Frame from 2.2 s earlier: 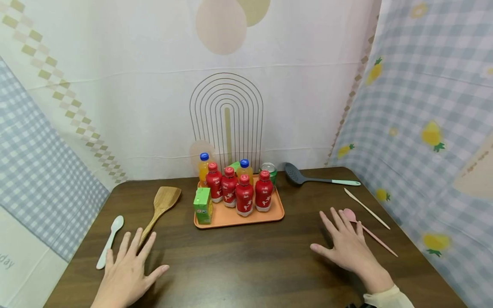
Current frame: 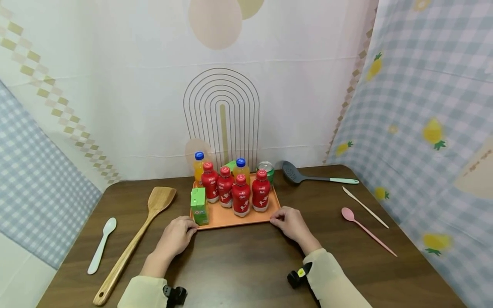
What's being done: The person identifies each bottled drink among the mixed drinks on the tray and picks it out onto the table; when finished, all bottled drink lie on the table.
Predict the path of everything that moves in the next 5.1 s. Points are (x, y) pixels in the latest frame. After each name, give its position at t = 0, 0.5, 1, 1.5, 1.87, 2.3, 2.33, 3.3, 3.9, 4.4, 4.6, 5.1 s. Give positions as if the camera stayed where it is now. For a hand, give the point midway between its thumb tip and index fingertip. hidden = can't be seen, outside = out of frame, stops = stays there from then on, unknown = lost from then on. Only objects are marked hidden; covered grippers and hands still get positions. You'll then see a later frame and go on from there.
red drink bottle: (260, 192) (260, 192) (260, 192) (260, 192) (260, 192) (260, 192) (260, 192) (254, 197) (254, 199) (257, 205) stops
right hand: (272, 220) (270, 221) (268, 224) (268, 225) (268, 224) (270, 212) (270, 209) (256, 179) (257, 182) (260, 187) (259, 187) (258, 191)

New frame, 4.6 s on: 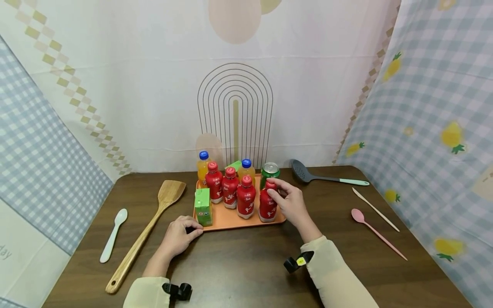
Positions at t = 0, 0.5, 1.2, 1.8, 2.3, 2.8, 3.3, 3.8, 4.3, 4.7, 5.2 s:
red drink bottle: (268, 203) (267, 204) (239, 231) (223, 232) stops
right hand: (270, 185) (270, 188) (238, 212) (220, 215) (221, 216) (221, 217) (221, 217) (229, 207) (257, 181) (252, 180) (250, 180)

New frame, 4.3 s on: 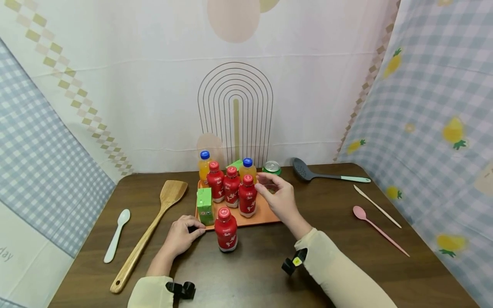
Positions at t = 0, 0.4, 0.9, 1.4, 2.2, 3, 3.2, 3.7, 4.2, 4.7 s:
red drink bottle: (247, 198) (247, 197) (247, 197) (247, 197) (247, 196) (250, 197) (253, 198) (257, 215) (254, 229) (251, 229)
right hand: (259, 180) (254, 179) (251, 179) (250, 179) (250, 180) (254, 180) (258, 180) (261, 195) (257, 209) (253, 211)

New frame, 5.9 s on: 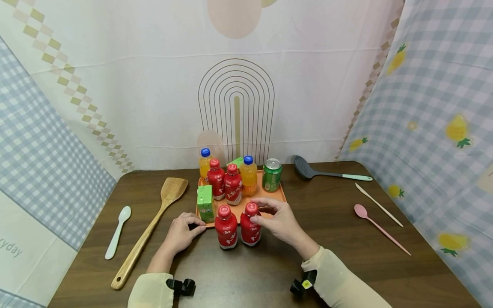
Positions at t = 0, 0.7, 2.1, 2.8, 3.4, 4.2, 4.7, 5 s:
orange soda bottle with blue cap: (249, 176) (249, 176) (249, 176) (248, 178) (255, 185) (267, 193) (270, 194) (270, 196)
right hand: (253, 209) (255, 208) (249, 162) (247, 161) (254, 168) (268, 175) stops

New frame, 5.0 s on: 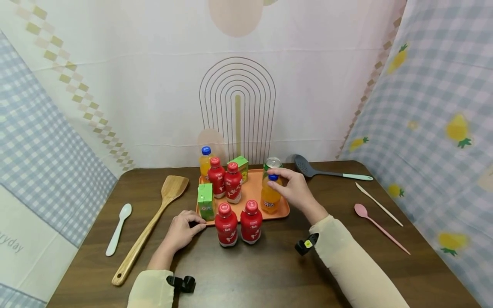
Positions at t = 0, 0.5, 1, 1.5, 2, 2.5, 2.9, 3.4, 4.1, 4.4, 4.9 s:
orange soda bottle with blue cap: (270, 195) (271, 196) (271, 196) (271, 196) (277, 206) (279, 220) (279, 225) stops
right hand: (269, 178) (270, 178) (270, 178) (271, 178) (279, 186) (282, 203) (280, 209) (277, 208) stops

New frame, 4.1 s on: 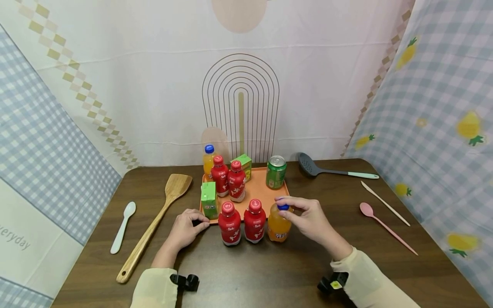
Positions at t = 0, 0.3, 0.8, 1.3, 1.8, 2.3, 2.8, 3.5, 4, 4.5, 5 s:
red drink bottle: (236, 182) (236, 182) (236, 182) (236, 182) (236, 182) (237, 183) (238, 184) (249, 187) (264, 189) (277, 188) (277, 189)
right hand: (280, 208) (280, 208) (280, 208) (277, 193) (255, 169) (240, 167) (236, 169) (247, 172) (263, 175) (276, 175) (279, 174)

